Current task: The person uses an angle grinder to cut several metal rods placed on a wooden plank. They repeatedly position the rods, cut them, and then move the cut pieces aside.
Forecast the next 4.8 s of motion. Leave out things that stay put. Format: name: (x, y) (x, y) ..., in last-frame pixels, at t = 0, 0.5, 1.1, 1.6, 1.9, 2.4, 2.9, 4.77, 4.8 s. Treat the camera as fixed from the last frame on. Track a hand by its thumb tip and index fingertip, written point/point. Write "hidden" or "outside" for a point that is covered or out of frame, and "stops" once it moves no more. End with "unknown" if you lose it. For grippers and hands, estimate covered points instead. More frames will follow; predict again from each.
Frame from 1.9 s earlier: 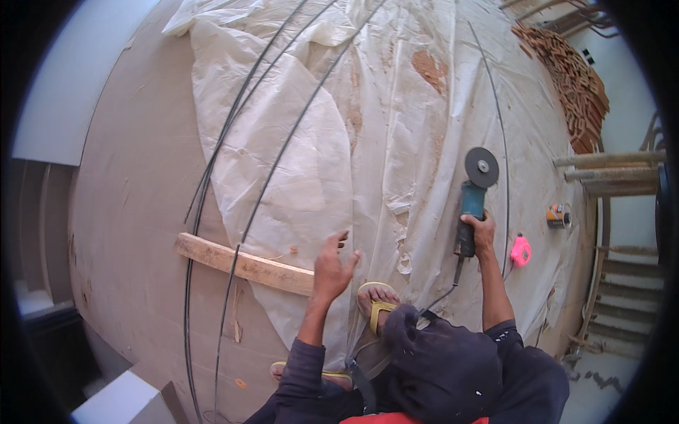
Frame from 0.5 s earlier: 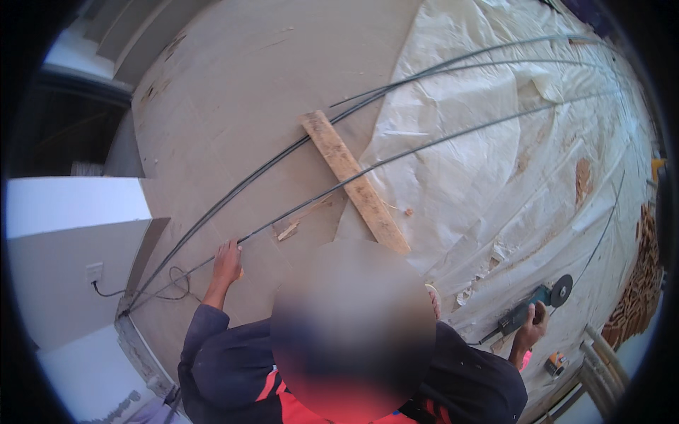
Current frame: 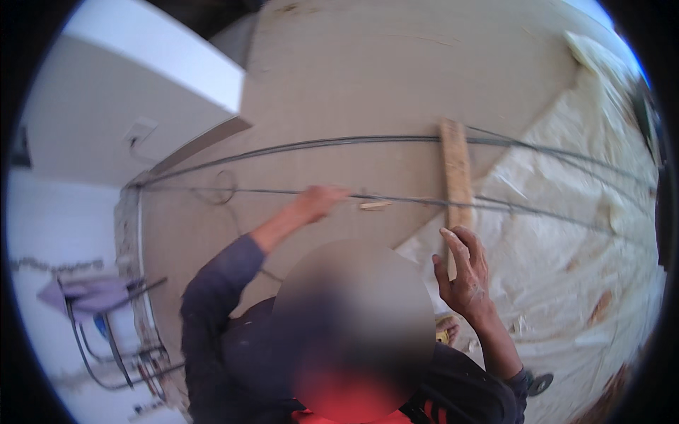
wooden plank: (458, 191) (458, 191) (458, 191) (458, 191) (455, 201) (455, 212) (461, 227) stops
shorter cut metal rod: (334, 195) (329, 236) (386, 211) (409, 203) stops
long metal rod: (467, 140) (467, 140) (467, 140) (467, 140) (467, 140) (488, 152) (500, 160) (451, 200) (453, 201)
left hand: (328, 206)/(347, 196) (439, 246)/(439, 240) outside (392, 206)/(405, 155) (379, 161)/(377, 142) (369, 149)/(369, 140) (375, 160)/(372, 151) (316, 209)/(308, 199) (312, 209)/(303, 200)
right hand: (442, 260)/(444, 232) (453, 250)/(444, 215) (505, 228)/(504, 225) (490, 211)/(500, 201) (441, 187)/(467, 163) (444, 215)/(466, 184) (448, 225)/(463, 208) (445, 205)/(437, 195) (444, 211)/(437, 202)

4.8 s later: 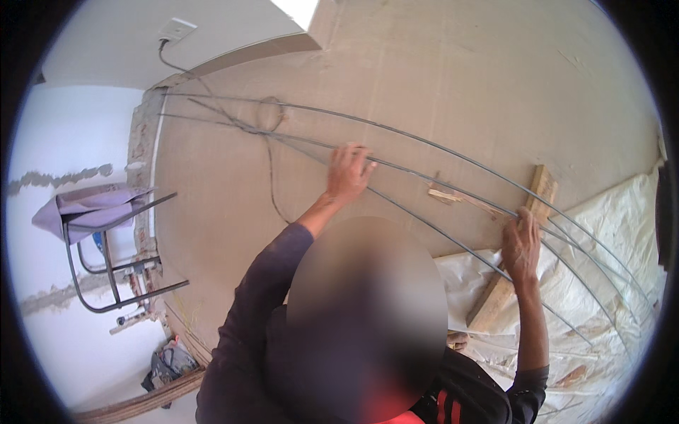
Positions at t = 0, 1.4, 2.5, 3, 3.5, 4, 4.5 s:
shorter cut metal rod: (416, 217) (425, 253) (385, 154) (324, 150) (313, 144) (305, 132) (302, 142)
left hand: (374, 166)/(367, 152) (424, 239)/(429, 247) (307, 121)/(313, 127) (275, 133)/(281, 132) (278, 130)/(281, 132) (265, 119)/(266, 121) (263, 128)/(261, 128)
right hand: (510, 234)/(508, 222) (586, 384)/(588, 386) (548, 239)/(551, 236) (382, 179)/(385, 168) (366, 167)/(371, 164) (343, 142)/(353, 142) (343, 160)/(342, 151)

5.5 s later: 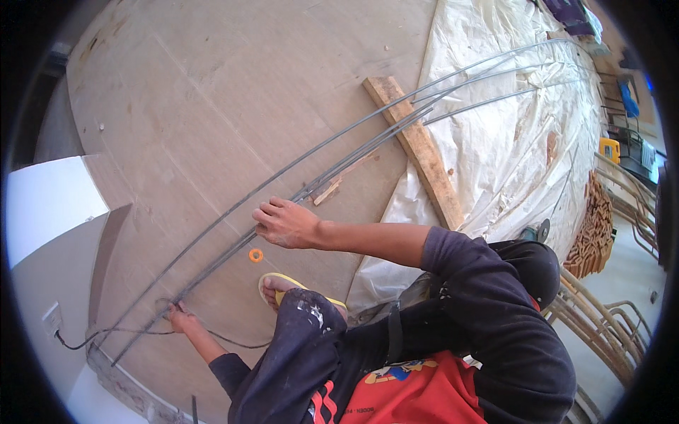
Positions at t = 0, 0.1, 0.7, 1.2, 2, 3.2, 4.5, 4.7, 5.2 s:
shorter cut metal rod: (249, 237) (247, 235) (245, 236) (256, 218) (283, 203) (291, 202) (248, 253) stops
long metal rod: (403, 120) (403, 120) (403, 120) (403, 120) (403, 120) (392, 109) (393, 118) stops
thin curved metal rod: (488, 76) (488, 76) (488, 76) (497, 71) (474, 48) (455, 39) stops
left hand: (168, 303)/(174, 306) (167, 303)/(172, 306) (168, 299)/(172, 299) (172, 291)/(176, 288) (277, 213)/(260, 191) (289, 209)/(284, 200) (318, 207)/(312, 196) (316, 207)/(310, 194) (311, 214)/(305, 201)
right hand: (268, 235)/(269, 228) (267, 233)/(266, 226) (267, 228)/(267, 220) (370, 107)/(352, 99) (444, 52)/(437, 44) (441, 100)/(438, 97) (403, 146)/(392, 144) (405, 144)/(390, 142) (405, 147)/(395, 144)

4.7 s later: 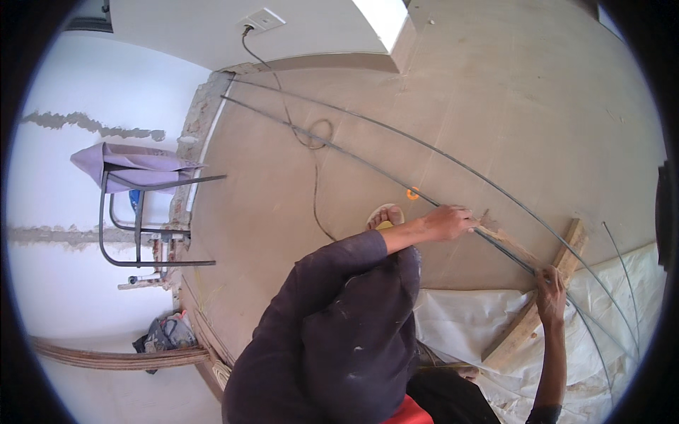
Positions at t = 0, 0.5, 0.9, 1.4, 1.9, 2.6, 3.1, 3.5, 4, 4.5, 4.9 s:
shorter cut metal rod: (414, 191) (411, 191) (412, 192) (410, 186) (404, 188) (407, 187) (399, 185) (399, 186) (397, 187) (436, 208) (440, 205)
long metal rod: (548, 281) (547, 281) (546, 279) (550, 280) (544, 276) (547, 278) (542, 277) (536, 273) (533, 272) (534, 283) (540, 269)
left hand: (469, 233)/(477, 224) (462, 231)/(471, 221) (404, 185)/(390, 176) (365, 159)/(367, 162) (356, 161)/(362, 162) (363, 157)/(363, 160) (364, 158)/(361, 162) (358, 157)/(354, 163) (362, 159)/(353, 166) (353, 151)/(353, 157) (336, 142)/(337, 144)
right hand: (542, 285)/(539, 272) (539, 286)/(539, 277) (536, 284)/(537, 278) (541, 286)/(542, 279) (536, 276)/(535, 264) (530, 276)/(532, 262) (530, 278)/(531, 262) (529, 274)/(528, 265) (526, 277)/(527, 271) (515, 281)/(517, 272) (516, 261)/(520, 258)

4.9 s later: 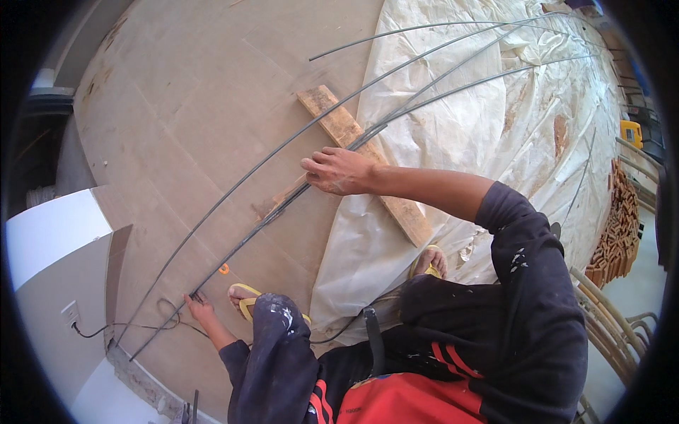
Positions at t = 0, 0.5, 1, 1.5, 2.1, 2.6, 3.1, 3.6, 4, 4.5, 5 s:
shorter cut metal rod: (255, 232) (253, 232) (269, 217) (268, 220) (287, 219) (302, 209) (307, 204) (303, 205) stops
long metal rod: (355, 143) (361, 134) (389, 111) (380, 116) (382, 133) (389, 133) stops
medium-length metal rod: (477, 82) (477, 82) (477, 82) (493, 80) (459, 93) stops
small orange brick chip: hidden hidden hidden (421, 178) (421, 178) (420, 175) (420, 162) (410, 126) (410, 125) (403, 123) (402, 130)
left hand: (184, 291)/(188, 289) (185, 290)/(191, 294) (300, 199)/(289, 185) (293, 193)/(286, 193) (312, 203)/(303, 196) (386, 157)/(375, 134) (379, 154)/(376, 142) (378, 154)/(378, 142) stops
right hand: (322, 182)/(322, 176) (321, 178)/(320, 172) (351, 135)/(339, 126) (400, 121)/(393, 115) (425, 169)/(421, 159) (416, 182)/(416, 180) (414, 170)/(419, 166) (406, 136)/(407, 128) (407, 137)/(406, 130) (408, 132)/(401, 124) (414, 139)/(403, 133)

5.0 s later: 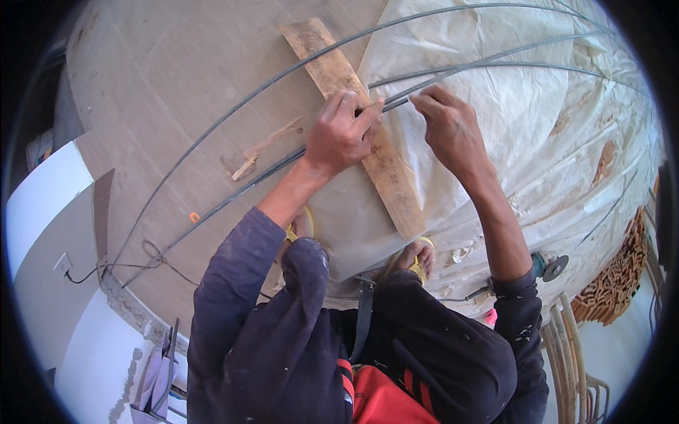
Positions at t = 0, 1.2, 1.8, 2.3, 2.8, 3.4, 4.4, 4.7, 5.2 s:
shorter cut metal rod: (267, 174) (273, 169) (275, 167) (275, 169) (270, 169) (235, 183) (408, 145) (435, 87) (539, 125)
small orange brick chip: (412, 98) (408, 94) (419, 102) (430, 116) (457, 154) (445, 165) hidden hidden hidden
left hand: (376, 119)/(383, 101) (375, 120)/(383, 101) (376, 119)/(383, 101) (376, 118)/(383, 102) (255, 182)/(240, 170) (225, 199)/(220, 184) (245, 222)/(233, 212) (269, 219)/(255, 225) (314, 259)/(300, 230)
right hand: (429, 109)/(415, 97) (421, 102)/(410, 91) (429, 110)/(422, 102) (442, 120)/(435, 113) (458, 169)/(458, 157) (425, 177)/(429, 167) (476, 132)/(455, 127) (479, 148)/(466, 135) (523, 145)/(493, 122)

